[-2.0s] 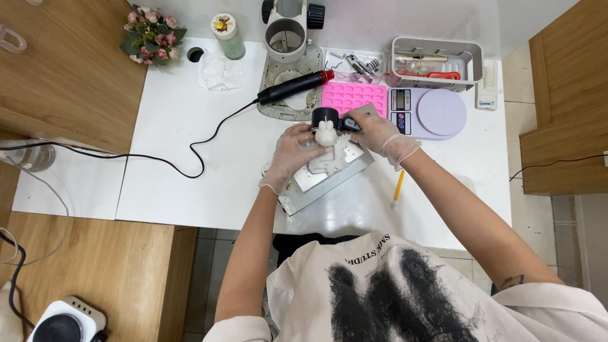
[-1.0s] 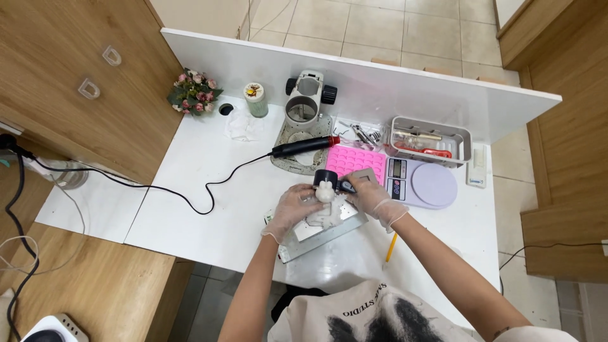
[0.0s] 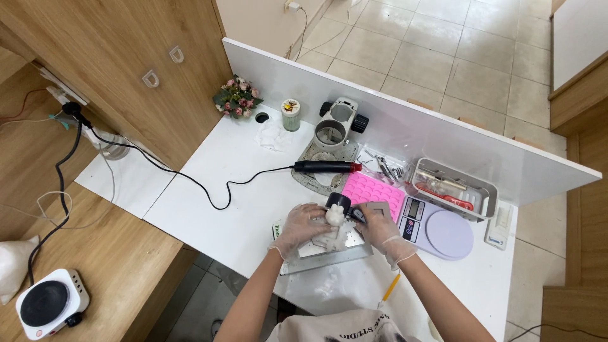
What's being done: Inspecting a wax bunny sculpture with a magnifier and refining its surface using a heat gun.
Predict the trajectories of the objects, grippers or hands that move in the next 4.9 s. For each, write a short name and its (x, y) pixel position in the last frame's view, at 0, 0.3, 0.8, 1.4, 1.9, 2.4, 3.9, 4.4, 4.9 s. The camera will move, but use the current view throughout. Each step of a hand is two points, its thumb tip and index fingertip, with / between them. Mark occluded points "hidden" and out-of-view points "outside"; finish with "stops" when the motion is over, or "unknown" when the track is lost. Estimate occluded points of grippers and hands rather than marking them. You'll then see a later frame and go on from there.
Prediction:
left hand: (335, 233)/(328, 218) (336, 233)/(328, 217) (339, 233)/(329, 216) (338, 233)/(327, 216) (336, 233)/(328, 218) (337, 231)/(330, 217) (349, 340)/(350, 323) unknown

